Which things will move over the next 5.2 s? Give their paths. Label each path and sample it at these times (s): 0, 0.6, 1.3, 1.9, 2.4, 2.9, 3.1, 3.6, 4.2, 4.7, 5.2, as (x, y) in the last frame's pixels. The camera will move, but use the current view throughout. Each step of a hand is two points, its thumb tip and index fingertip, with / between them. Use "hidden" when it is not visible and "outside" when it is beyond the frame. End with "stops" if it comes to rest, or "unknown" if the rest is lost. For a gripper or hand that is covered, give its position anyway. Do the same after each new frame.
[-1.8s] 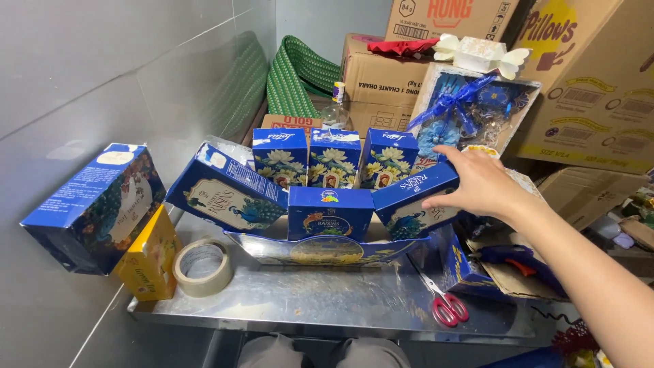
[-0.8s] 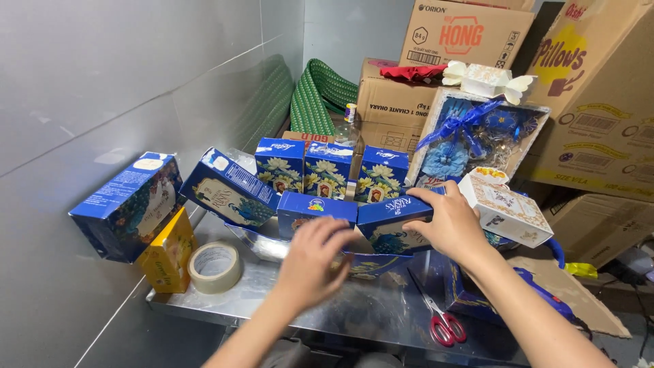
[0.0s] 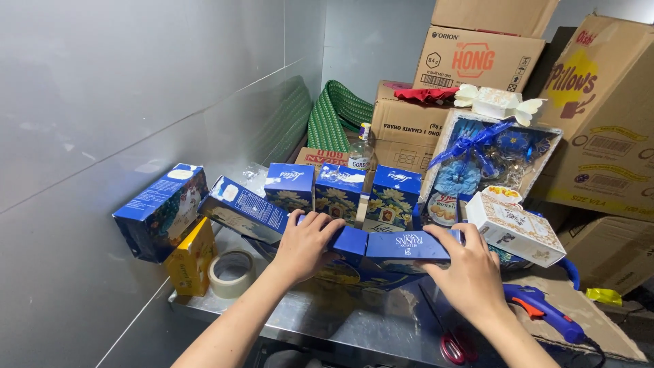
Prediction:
blue peacock raisins box: (411, 250) (439, 239) (367, 304) (363, 320) stops
blue seedless raisins box with grapes: (337, 241) (339, 232) (340, 230) (341, 230) (339, 226) (340, 225) (339, 225) (338, 226) (328, 225) (321, 152) (270, 133)
blue peacock raisins box: (243, 212) (243, 212) (243, 212) (243, 212) (243, 212) (243, 212) (243, 212) (243, 212) (244, 186) (244, 194) (295, 245)
blue gift basket with Lotus boxes: (335, 258) (335, 258) (335, 258) (336, 250) (336, 247) (337, 245) (336, 244) (336, 246) (335, 246) (335, 242) (333, 241)
left hand: (335, 253)/(342, 220) (340, 246)/(343, 209) (341, 246)/(345, 206) (338, 249)/(343, 207) (335, 246)/(342, 205) (333, 241)/(341, 205) (334, 242)/(337, 210) (337, 242)/(340, 205) (328, 244)/(329, 213) (322, 168)/(310, 138) (246, 134)/(277, 126)
right hand: (422, 264)/(428, 226) (454, 237)/(463, 209) (393, 304)/(406, 283) (362, 271)/(376, 248) (362, 272)/(371, 257) (362, 272)/(371, 260) (362, 272)/(370, 258) (362, 273)/(372, 260) (367, 271)/(367, 250) (364, 274)/(365, 251) (395, 231)/(393, 224)

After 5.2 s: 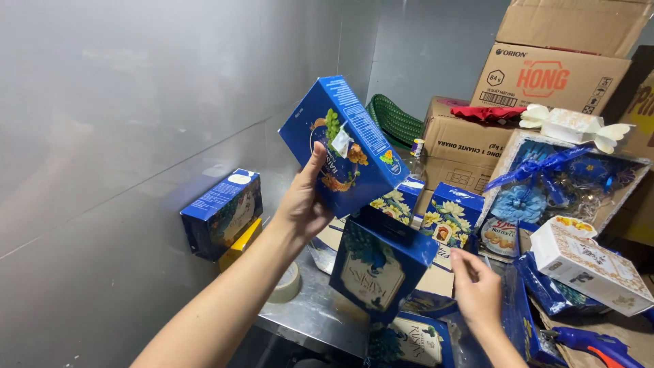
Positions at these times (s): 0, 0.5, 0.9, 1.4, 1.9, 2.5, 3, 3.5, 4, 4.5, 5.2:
blue seedless raisins box with grapes: (342, 146) (324, 232) (324, 274) (316, 282) (315, 288) (372, 303) (402, 311) (396, 311) (411, 307) (419, 307) (401, 320)
blue peacock raisins box: (380, 264) (400, 309) (426, 341) (411, 346) (414, 345) (438, 334) stops
left hand: (319, 146)/(342, 139) (302, 238)/(341, 216) (299, 269)/(331, 262) (296, 283)/(326, 273) (292, 284)/(329, 276) (368, 297)/(359, 279) (404, 310)/(385, 296) (402, 310)/(381, 294) (419, 319)/(389, 295) (423, 321)/(396, 295) (392, 312)/(388, 291)
right hand: (453, 256)/(449, 248) (391, 322)/(408, 265) (441, 355)/(428, 306) (444, 324)/(442, 301) (455, 339)/(461, 342) (399, 316)/(413, 280) (427, 316)/(439, 301) (422, 321)/(433, 309) (445, 325)/(445, 321) (456, 334)/(451, 329) (439, 333)/(465, 334)

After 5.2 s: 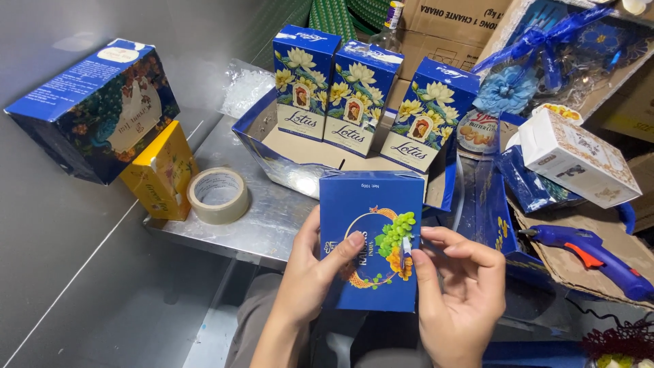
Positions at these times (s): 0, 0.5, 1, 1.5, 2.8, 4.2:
blue seedless raisins box with grapes: (371, 241) (378, 234) (355, 258) (343, 238) (384, 245) (379, 252)
left hand: (360, 235)/(355, 205) (371, 240)/(354, 215) (327, 231)/(355, 220) (317, 221)/(338, 208) (374, 251)/(363, 252) (363, 262)/(344, 202)
right hand: (419, 253)/(453, 254) (426, 247)/(439, 268) (433, 253)/(449, 241) (443, 267)/(455, 250) (380, 277)/(410, 218) (375, 281)/(403, 224)

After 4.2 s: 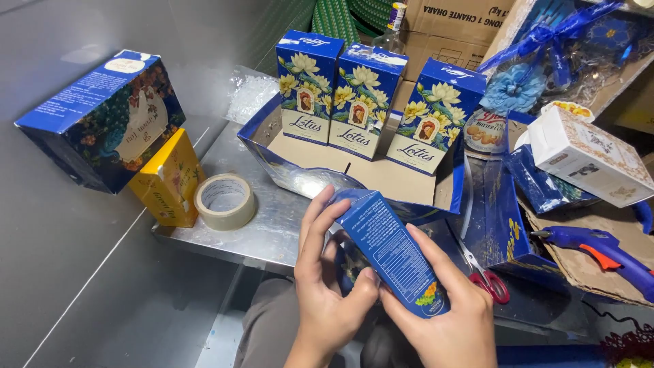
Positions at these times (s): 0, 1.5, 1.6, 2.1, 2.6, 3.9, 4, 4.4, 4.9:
blue seedless raisins box with grapes: (386, 256) (386, 261) (387, 262) (393, 270) (396, 274) (424, 273) (422, 270) stops
left hand: (370, 266)/(349, 206) (377, 267)/(345, 213) (378, 269)/(342, 217) (349, 248)/(348, 219) (379, 268)/(355, 217) (416, 277)/(407, 272) (415, 279)/(404, 280) (417, 277)/(402, 276) (415, 279)/(415, 278)
right hand: (382, 285)/(410, 227) (394, 286)/(412, 229) (397, 290)/(410, 231) (400, 293)/(410, 236) (402, 294)/(414, 240) (424, 291)/(446, 236) (425, 292)/(447, 237) (426, 290)/(452, 236) (422, 290)/(447, 235)

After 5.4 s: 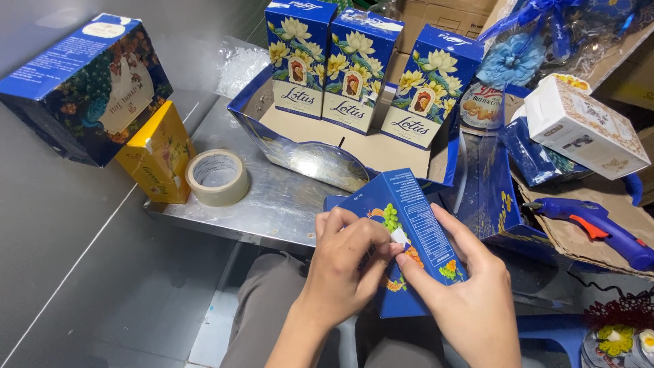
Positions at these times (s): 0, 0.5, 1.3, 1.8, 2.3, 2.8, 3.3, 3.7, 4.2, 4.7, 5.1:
blue seedless raisins box with grapes: (401, 241) (402, 248) (400, 239) (400, 234) (402, 220) (395, 224) (403, 224) (402, 223) (400, 214) stops
left hand: (393, 246)/(380, 249) (388, 247)/(370, 253) (387, 241)/(378, 239) (377, 248)/(360, 262) (386, 250)/(352, 274) (383, 243)/(349, 247) (359, 271)/(329, 243) (358, 311)/(366, 307) (405, 246)/(389, 242) (397, 242)/(367, 249) (400, 245)/(372, 244)
right hand: (402, 259)/(429, 209) (399, 264)/(422, 214) (396, 258)/(421, 207) (400, 258)/(430, 203) (401, 251)/(440, 196) (390, 256)/(428, 198) (412, 252)/(454, 195) (421, 247)/(453, 198) (399, 245)/(443, 195) (396, 243)/(448, 196) (394, 243)/(444, 195)

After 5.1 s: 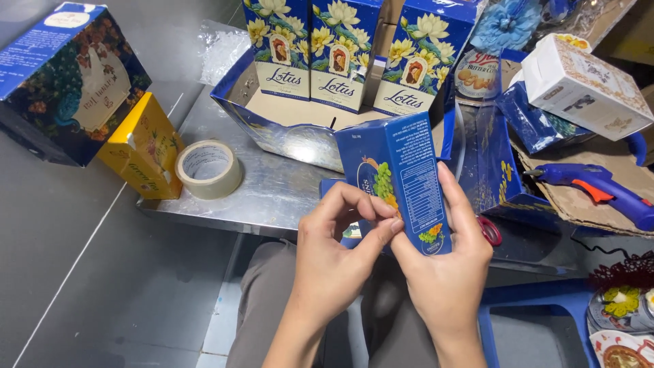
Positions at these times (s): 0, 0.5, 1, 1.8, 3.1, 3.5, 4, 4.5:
blue seedless raisins box with grapes: (395, 186) (391, 188) (376, 187) (383, 192) (417, 181) (402, 183) (412, 178) (386, 194)
left hand: (398, 221)/(368, 222) (371, 220)/(362, 230) (407, 233)/(411, 225) (401, 228)/(411, 225) (421, 225)/(390, 232) (406, 226)/(381, 261) (383, 211)/(345, 247) (350, 194)/(316, 153)
right hand: (392, 219)/(441, 166) (398, 218)/(446, 166) (396, 220)/(430, 171) (400, 226)/(427, 175) (400, 211)/(471, 175) (415, 227)/(456, 182) (409, 214)/(473, 175) (408, 210)/(416, 170)

